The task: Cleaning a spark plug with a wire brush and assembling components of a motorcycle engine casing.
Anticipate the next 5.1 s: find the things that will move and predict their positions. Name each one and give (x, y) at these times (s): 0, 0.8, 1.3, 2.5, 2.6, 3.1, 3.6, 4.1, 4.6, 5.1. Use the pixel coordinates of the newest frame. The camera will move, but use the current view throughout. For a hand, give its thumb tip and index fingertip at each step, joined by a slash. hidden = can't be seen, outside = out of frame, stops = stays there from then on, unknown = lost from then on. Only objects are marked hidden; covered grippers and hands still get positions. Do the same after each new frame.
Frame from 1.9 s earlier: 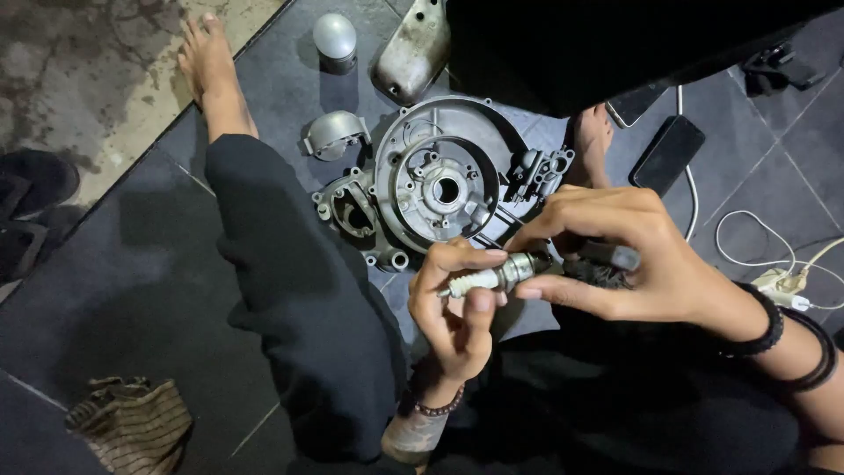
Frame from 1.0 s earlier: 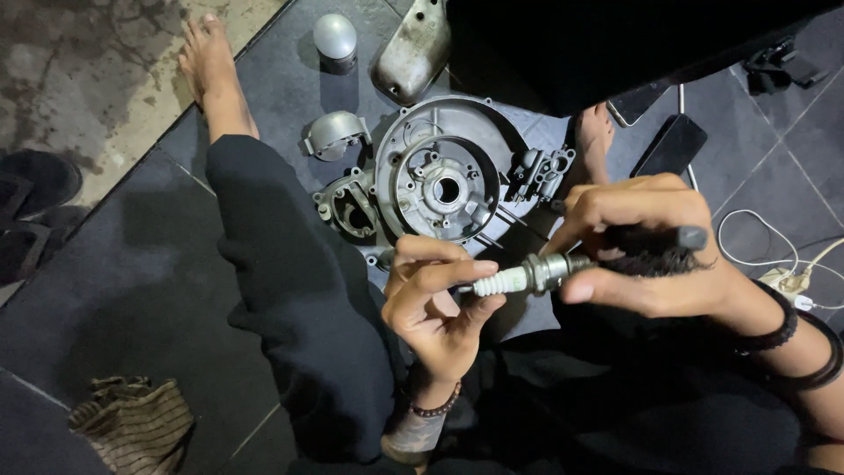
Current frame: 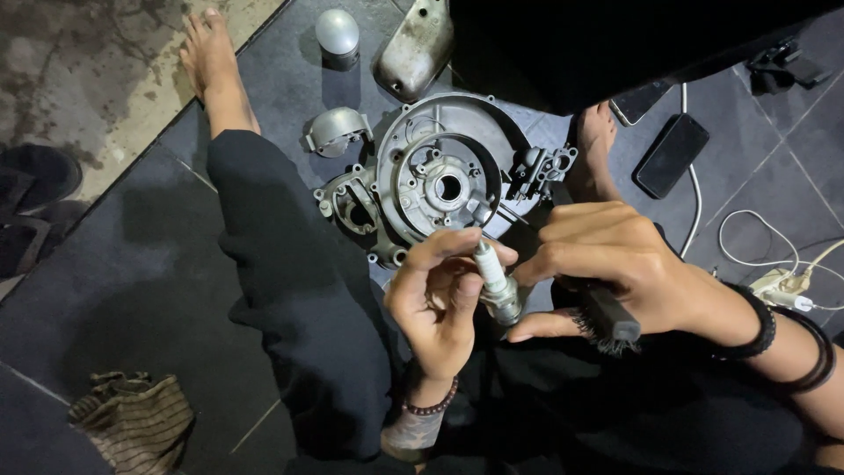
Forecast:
white and metal spark plug: (498, 288) (489, 272) (493, 269) (513, 298) (515, 301) (503, 303) (494, 301) (501, 299) (519, 299) (512, 293)
dark wire brush: (601, 309) (629, 288) (627, 288) (656, 256) (662, 254) (641, 280) (619, 290) (618, 299) (623, 304) (599, 268)
left hand: (483, 274)/(477, 235) (468, 264)/(460, 204) (471, 260)/(457, 214) (501, 317)/(442, 297) (506, 319)/(447, 303) (492, 310)/(427, 282) (481, 300)/(435, 261) (509, 331)/(472, 240) (537, 330)/(497, 257) (498, 308)/(492, 285)
right hand: (513, 339)/(532, 292) (537, 323)/(531, 288) (537, 320)/(536, 277) (592, 296)/(562, 287) (593, 296)/(561, 287) (577, 320)/(557, 306) (544, 338)/(539, 322) (535, 346)/(535, 320) (545, 336)/(554, 316) (532, 322)/(530, 296)

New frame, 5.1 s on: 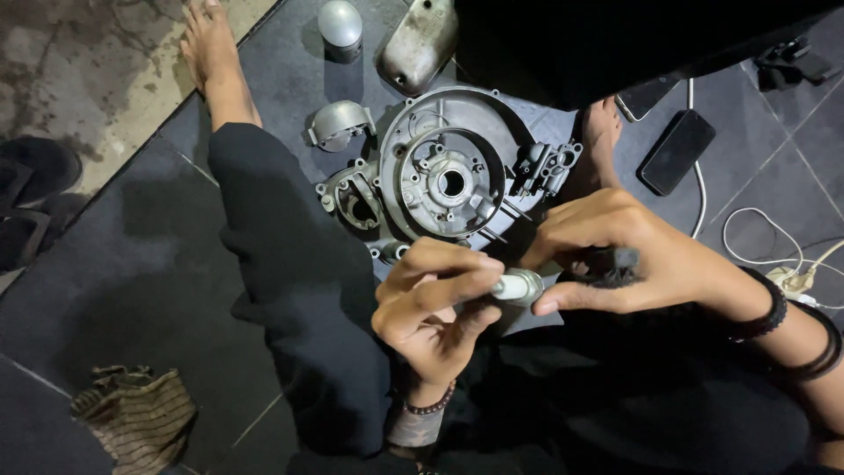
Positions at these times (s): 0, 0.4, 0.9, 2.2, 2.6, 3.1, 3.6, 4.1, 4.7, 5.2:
white and metal spark plug: (518, 286) (525, 295) (519, 286) (546, 261) (544, 265) (535, 277) (553, 276) (537, 281) (520, 285) (529, 285)
dark wire brush: (607, 263) (600, 264) (615, 274) (685, 244) (667, 279) (653, 293) (682, 280) (660, 292) (626, 295) (657, 317)
left hand: (505, 301)/(498, 277) (531, 308)/(518, 292) (505, 282)/(486, 256) (493, 264)/(475, 260) (533, 262)/(522, 250) (540, 232)/(485, 271) (529, 236)/(486, 281) (521, 228)/(481, 274) (519, 228)/(483, 267) (532, 233)/(490, 275)
right hand: (537, 315)/(536, 289) (537, 316)/(520, 283) (542, 326)/(547, 304) (592, 285)/(600, 267) (586, 275)/(598, 263) (586, 294)/(579, 265) (599, 283)/(602, 264) (593, 295)/(582, 265) (555, 296)/(593, 290) (592, 294)/(575, 264)

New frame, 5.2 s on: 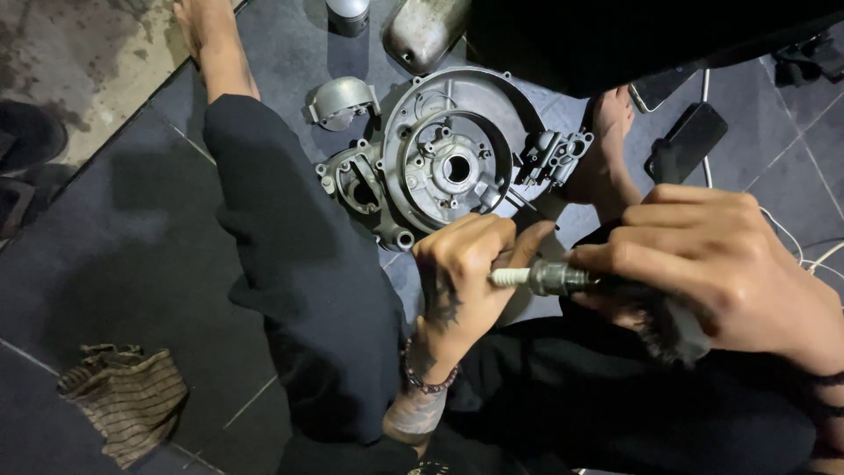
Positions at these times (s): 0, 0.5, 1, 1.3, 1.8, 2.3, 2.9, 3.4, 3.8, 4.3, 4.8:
white and metal spark plug: (538, 277) (528, 274) (529, 257) (533, 250) (563, 254) (545, 268) (544, 241) (500, 258) (539, 289) (538, 294) (548, 316)
dark wire brush: (669, 314) (614, 323) (614, 315) (642, 210) (670, 231) (667, 260) (609, 241) (608, 186) (599, 214) (671, 146) (677, 148)
left hand: (545, 224)/(499, 266) (542, 219)/(509, 250) (546, 220)/(503, 250) (530, 220)/(515, 217) (574, 282)/(595, 256) (574, 281)/(561, 271) (541, 251)/(552, 234) (501, 269)/(521, 269) (537, 260)/(534, 280) (535, 262)/(535, 284) (549, 278)/(542, 293)
right hand: (602, 288)/(587, 258) (561, 290)/(591, 292) (545, 260)/(603, 256) (561, 215)/(584, 241) (578, 283)/(605, 230) (580, 277)/(566, 247) (635, 253)/(627, 201) (560, 206)/(587, 178) (581, 234)/(575, 229) (598, 215)/(617, 208) (587, 257)/(613, 259)

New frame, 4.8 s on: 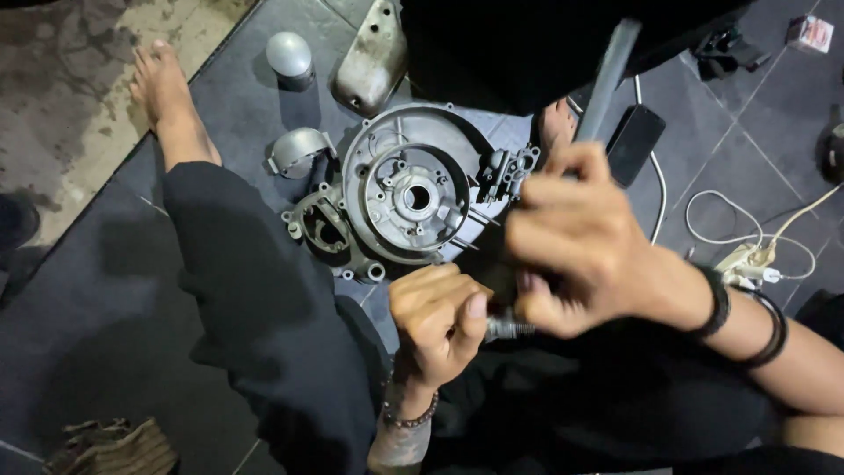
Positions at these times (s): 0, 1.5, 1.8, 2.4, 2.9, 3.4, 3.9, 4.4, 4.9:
white and metal spark plug: (494, 327) hidden hidden (495, 338) (479, 263) (497, 308) (498, 295) (471, 290) (487, 313)
dark wire brush: (576, 158) (592, 183) (599, 184) (546, 224) (539, 226) (546, 243) (554, 256) (537, 233) (584, 207)
left hand: (488, 292)/(488, 305) (508, 311)/(503, 333) (507, 312)/(505, 336) (498, 348)/(502, 321) (504, 289)/(472, 233) (524, 324)/(492, 285) (520, 316)/(488, 285) (490, 297)/(493, 273) (511, 317)/(503, 299)
right hand: (518, 267)/(539, 267) (541, 342)/(561, 346) (550, 343)/(560, 343) (546, 203)/(532, 207) (559, 252)/(539, 196) (536, 311)/(541, 243) (550, 343)/(551, 262) (545, 286)/(538, 244) (540, 334)/(555, 280)

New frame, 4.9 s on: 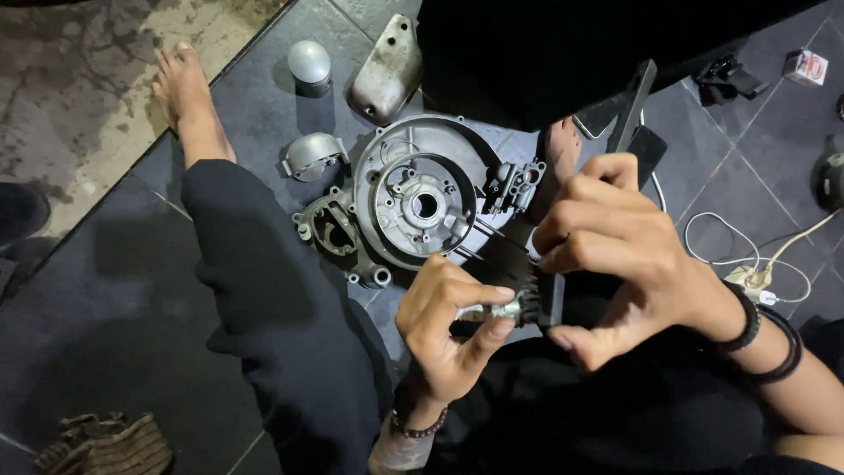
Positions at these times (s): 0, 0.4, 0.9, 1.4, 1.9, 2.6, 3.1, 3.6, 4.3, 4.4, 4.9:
white and metal spark plug: (493, 310) (502, 310) (498, 303) (496, 314) (506, 329) (523, 342) (522, 352) (511, 321) (481, 307) (490, 315) (501, 311)
dark wire brush: (587, 211) (610, 225) (584, 232) (585, 244) (592, 247) (637, 214) (631, 217) (655, 200) (656, 182) (633, 211) (607, 199)
left hand: (517, 314)/(509, 297) (523, 312)/(510, 299) (538, 324)/(503, 285) (528, 328)/(505, 295) (544, 337)/(523, 312) (562, 360)/(546, 323) (567, 384)/(545, 338) (550, 355)/(524, 300) (509, 332)/(476, 291) (521, 332)/(484, 303) (523, 324)/(492, 315)
right hand: (545, 331)/(559, 280) (542, 377)/(570, 337) (567, 291)/(569, 258) (597, 296)/(571, 264) (616, 295)/(572, 261) (585, 383)/(597, 335) (582, 395)/(591, 344) (557, 374)/(577, 332) (551, 302)/(579, 256) (583, 322)/(595, 261) (557, 289)/(570, 250)

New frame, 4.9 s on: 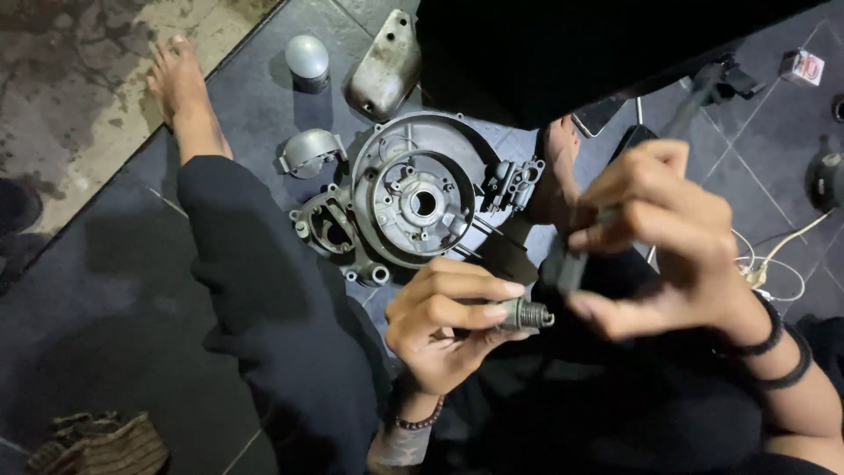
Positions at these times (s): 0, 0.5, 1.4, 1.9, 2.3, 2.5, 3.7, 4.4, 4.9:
white and metal spark plug: (509, 314) (531, 318) (475, 281) (490, 281) (465, 277) (467, 285) (496, 269) (515, 264) (511, 274)
dark wire brush: (617, 205) (553, 221) (587, 258) (568, 256) (576, 257) (596, 265) (643, 235) (587, 289) (626, 240)
left hand: (531, 327)/(500, 318) (546, 341)/(506, 294) (465, 260)/(486, 259) (487, 268)/(499, 242) (462, 289)/(470, 260) (468, 304)/(477, 262) (490, 284)/(497, 256) (518, 296)/(506, 256) (517, 304)/(512, 259)
right hand: (565, 293)/(579, 254) (547, 251)/(546, 209) (610, 260)/(580, 239) (576, 274)/(578, 251) (585, 273)/(587, 255) (607, 289)/(605, 265) (614, 258)/(700, 135) (586, 307)/(599, 291) (611, 262)/(621, 243)

